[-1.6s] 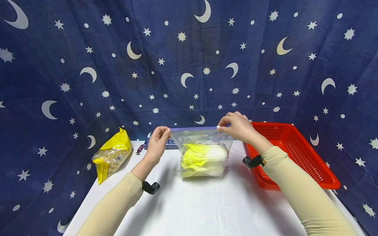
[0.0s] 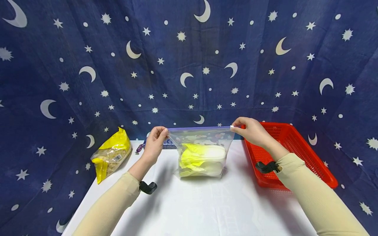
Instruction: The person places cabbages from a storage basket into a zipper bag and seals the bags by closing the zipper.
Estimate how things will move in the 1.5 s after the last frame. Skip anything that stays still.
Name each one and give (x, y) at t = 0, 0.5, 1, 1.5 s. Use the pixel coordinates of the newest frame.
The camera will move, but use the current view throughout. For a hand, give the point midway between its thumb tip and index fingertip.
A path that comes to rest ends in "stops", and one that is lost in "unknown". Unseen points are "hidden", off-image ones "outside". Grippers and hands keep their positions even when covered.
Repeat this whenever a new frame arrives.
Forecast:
clear zipper bag with cabbage: (201, 152) (200, 151) (195, 139) (191, 154)
left hand: (167, 131) (166, 130) (161, 126) (156, 155)
right hand: (233, 130) (231, 126) (225, 124) (224, 159)

